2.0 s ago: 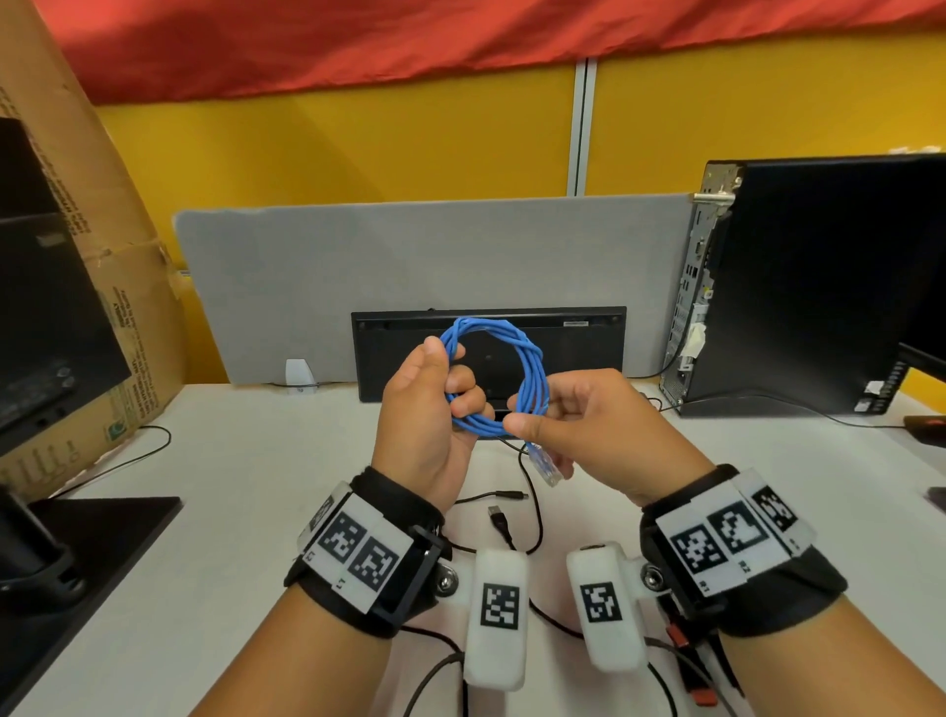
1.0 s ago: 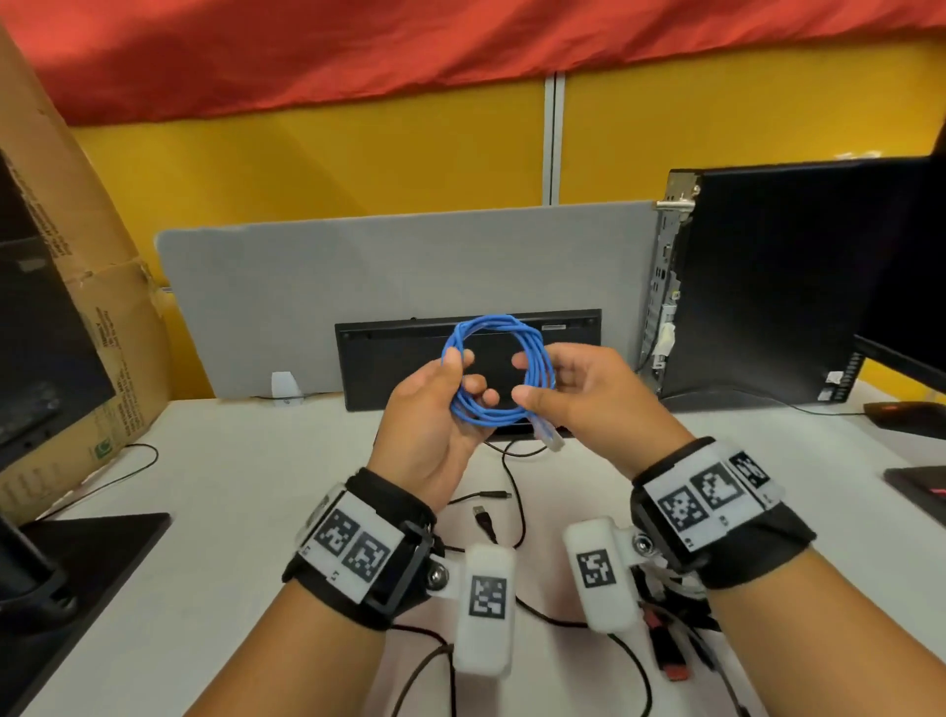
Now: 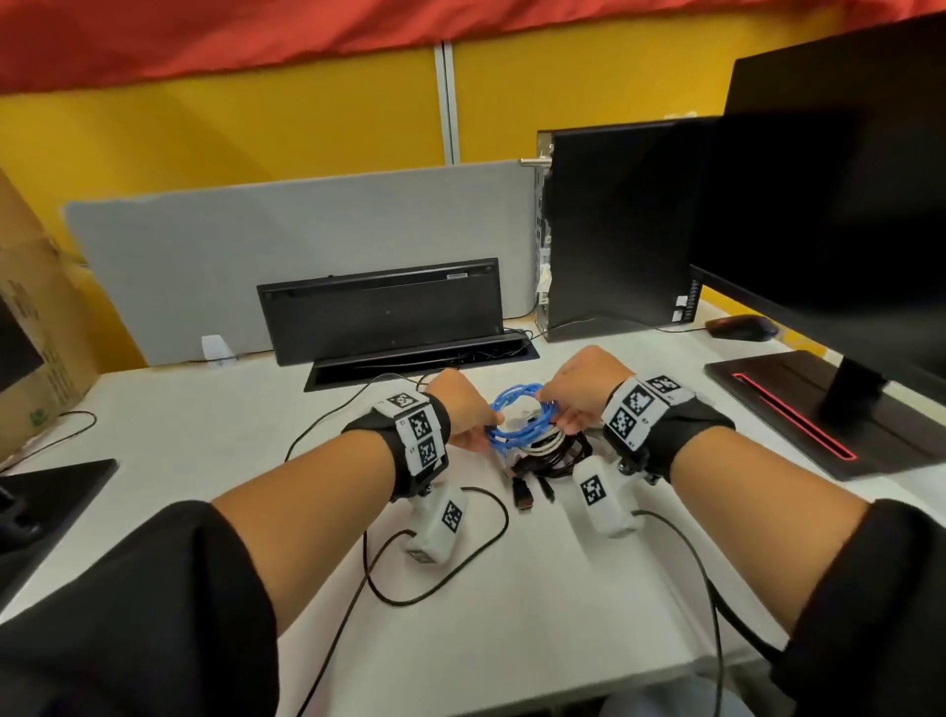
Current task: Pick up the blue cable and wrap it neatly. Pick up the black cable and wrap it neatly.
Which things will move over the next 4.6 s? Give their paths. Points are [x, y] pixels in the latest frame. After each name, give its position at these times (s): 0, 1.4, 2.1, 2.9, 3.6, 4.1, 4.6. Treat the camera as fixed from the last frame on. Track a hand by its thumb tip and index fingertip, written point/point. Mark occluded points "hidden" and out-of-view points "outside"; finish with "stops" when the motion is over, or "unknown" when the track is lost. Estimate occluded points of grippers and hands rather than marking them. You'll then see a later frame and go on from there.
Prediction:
blue network cable: [520, 417] [492, 415] stops
black USB cable: [429, 591] [367, 534] [389, 487] [405, 267] [430, 264] [387, 250] [435, 253]
left hand: [501, 419]/[491, 424] [349, 515]/[350, 516] [363, 471]/[367, 471] [324, 279]/[322, 307] [335, 230]/[330, 260] [372, 243]/[371, 273] [325, 264]/[329, 292]
right hand: [537, 398]/[550, 406] [373, 519]/[398, 511] [381, 498]/[386, 514] [486, 240]/[488, 261] [548, 245]/[534, 257] [399, 244]/[407, 260] [547, 230]/[561, 256]

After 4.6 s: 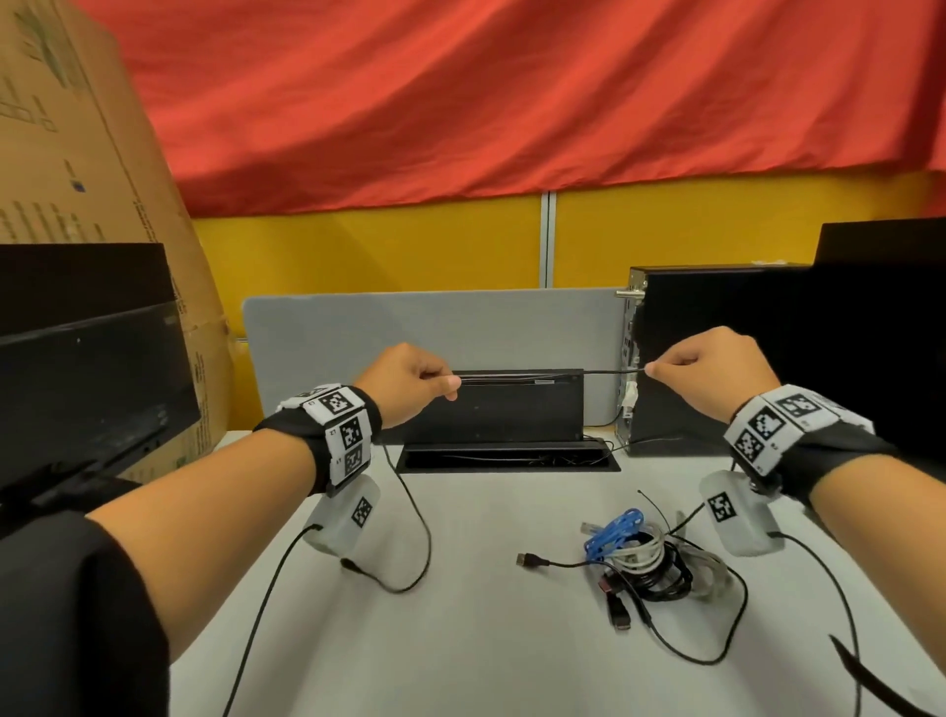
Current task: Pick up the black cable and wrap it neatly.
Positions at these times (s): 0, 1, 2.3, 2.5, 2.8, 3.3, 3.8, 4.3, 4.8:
black USB cable: [550, 374] [544, 377] [544, 376] [565, 376] [507, 391] [489, 397] [508, 421] [511, 412] [504, 405]
left hand: [457, 374]/[457, 397] [460, 384]/[459, 411] [485, 384]/[490, 413] [521, 387]/[530, 413] [516, 367]/[527, 331] [493, 394]/[498, 348] [501, 427]/[544, 423] [527, 395]/[558, 424] [507, 376]/[512, 350]
right hand: [648, 362]/[661, 387] [633, 358]/[632, 371] [597, 359]/[592, 367] [600, 367]/[597, 386] [540, 430]/[537, 454] [507, 440]/[509, 476] [524, 384]/[537, 414] [546, 393]/[531, 417] [512, 447]/[515, 483]

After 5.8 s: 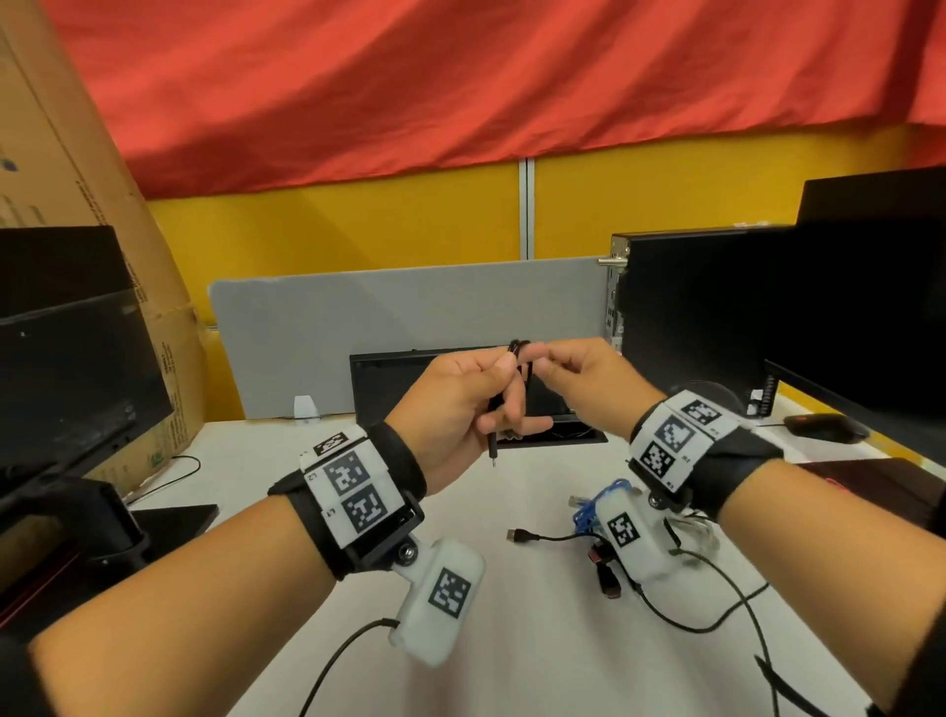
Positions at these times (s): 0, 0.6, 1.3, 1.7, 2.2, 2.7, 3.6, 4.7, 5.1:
black USB cable: [514, 377] [481, 385] [508, 407] [494, 399] [468, 390] [487, 425] [457, 387] [501, 415] [494, 434]
left hand: [514, 366]/[529, 404] [487, 361]/[482, 326] [520, 377]/[554, 429] [506, 372]/[537, 374] [479, 390]/[498, 350] [513, 381]/[523, 425] [456, 355]/[472, 339] [503, 410]/[527, 452] [484, 391]/[474, 424]
right hand: [530, 357]/[517, 379] [490, 434]/[494, 472] [528, 334]/[527, 358] [503, 399]/[483, 431] [488, 440]/[501, 474] [501, 352]/[511, 372] [488, 423]/[477, 451] [514, 373]/[500, 378] [504, 371]/[486, 355]

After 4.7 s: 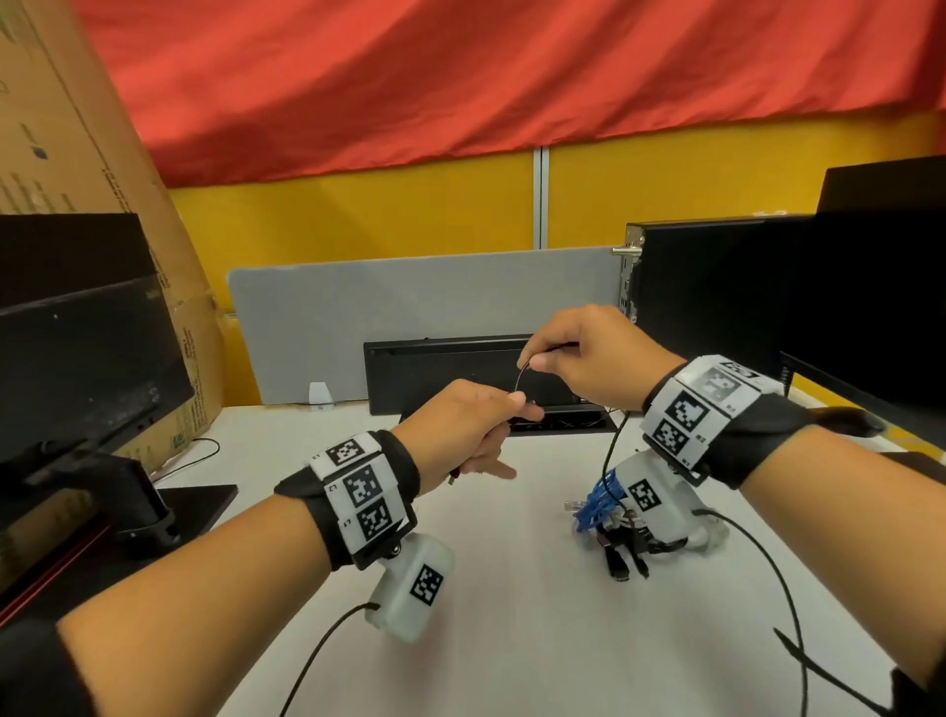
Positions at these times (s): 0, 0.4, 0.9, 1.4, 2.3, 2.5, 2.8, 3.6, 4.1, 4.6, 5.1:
black USB cable: [514, 399] [507, 417] [507, 424] [500, 425] [486, 402] [476, 400] [455, 400] [486, 382] [487, 394] [497, 395] [462, 394]
left hand: [517, 393]/[540, 435] [498, 375]/[489, 406] [491, 373]/[509, 403] [486, 368]/[499, 395] [474, 352]/[474, 385] [461, 355]/[465, 388] [436, 354]/[441, 389] [444, 339]/[467, 363] [449, 350]/[471, 379] [459, 349]/[484, 381] [430, 345]/[443, 374]
right hand: [528, 358]/[514, 363] [518, 356]/[501, 341] [519, 392]/[494, 377] [492, 406]/[490, 379] [518, 358]/[493, 381] [534, 349]/[519, 363] [539, 363]/[523, 385] [498, 389]/[485, 392] [484, 397]/[479, 411] [476, 407]/[479, 373] [520, 419]/[496, 414]

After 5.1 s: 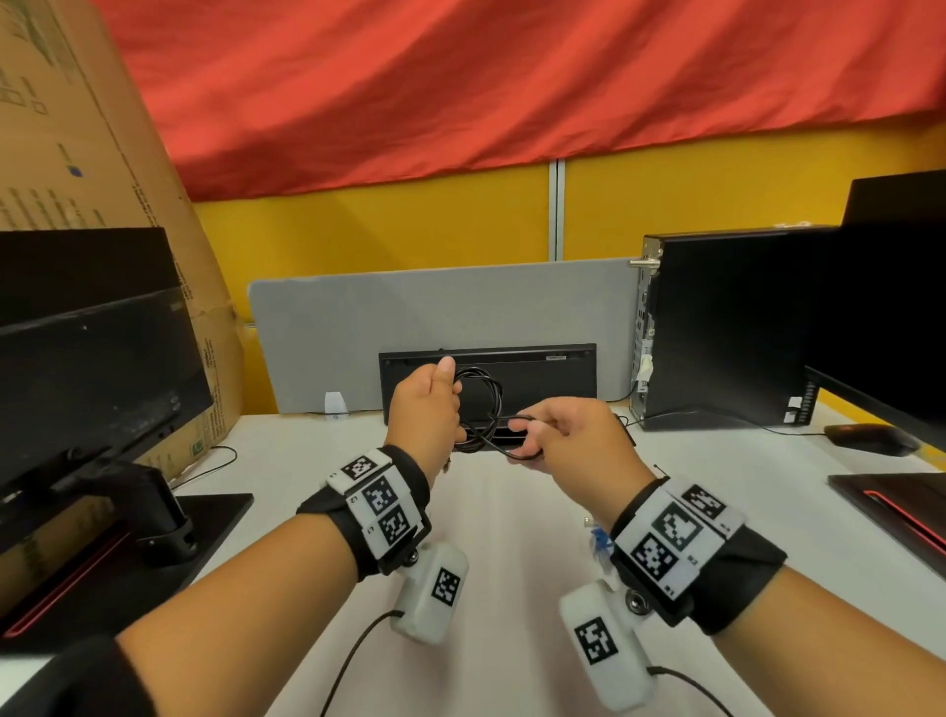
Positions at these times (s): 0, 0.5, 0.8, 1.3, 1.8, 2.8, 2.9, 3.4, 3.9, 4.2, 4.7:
black USB cable: [477, 408] [458, 408] [472, 394] [507, 407] [530, 436] [511, 440] [505, 440] [532, 437] [514, 442] [524, 442] [523, 436]
left hand: [446, 359]/[459, 388] [424, 358]/[438, 388] [448, 361]/[471, 368] [506, 400]/[520, 414] [521, 420]/[523, 453] [483, 401]/[499, 410] [484, 401]/[498, 410] [520, 386]/[530, 419] [496, 395]/[506, 421] [500, 393]/[514, 419] [498, 391]/[516, 419]
right hand: [536, 435]/[512, 430] [534, 416]/[536, 439] [530, 450]/[520, 470] [519, 431]/[517, 453] [557, 392]/[544, 404] [505, 433]/[499, 391] [508, 423]/[498, 403] [559, 367]/[538, 396] [548, 400]/[538, 388] [554, 407]/[549, 394] [539, 428]/[526, 429]

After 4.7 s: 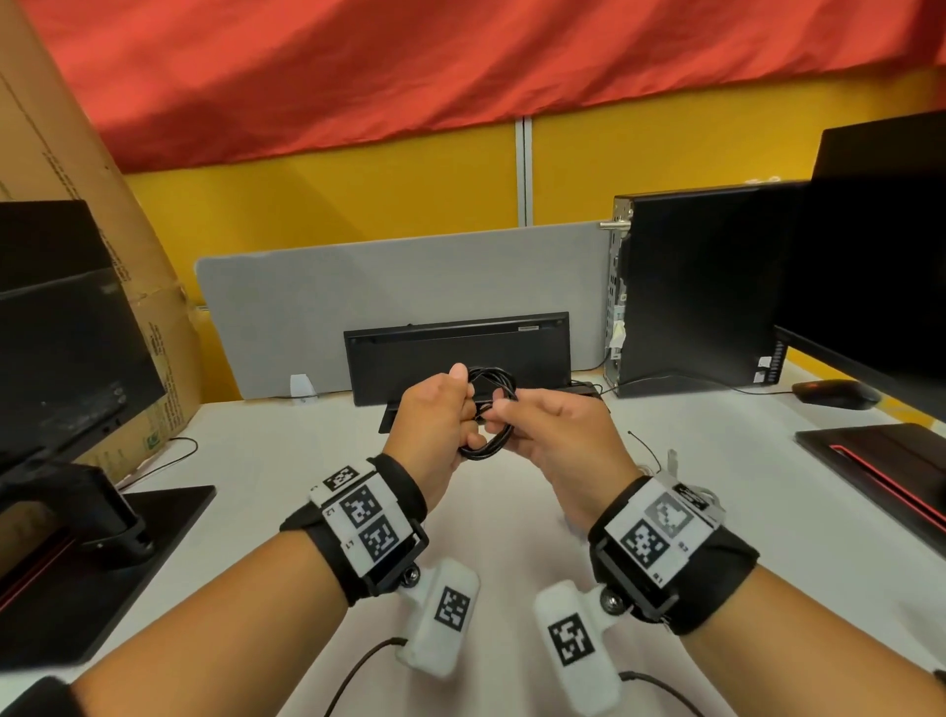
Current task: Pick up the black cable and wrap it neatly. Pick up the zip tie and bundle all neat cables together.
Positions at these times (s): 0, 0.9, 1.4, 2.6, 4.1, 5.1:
black USB cable: [489, 411] [500, 400] [531, 388] [542, 377] [470, 354] [508, 340]
thin black zip tie: [645, 448] hidden hidden [636, 445] [549, 310] [539, 313]
left hand: [461, 365]/[482, 394] [466, 359]/[484, 385] [508, 345]/[523, 363] [539, 364]/[537, 375] [448, 332]/[462, 335] [501, 339]/[516, 330]
right hand: [505, 401]/[492, 404] [532, 412]/[517, 395] [555, 419]/[556, 413] [659, 464]/[664, 458] [551, 328]/[545, 319] [539, 325]/[527, 328]

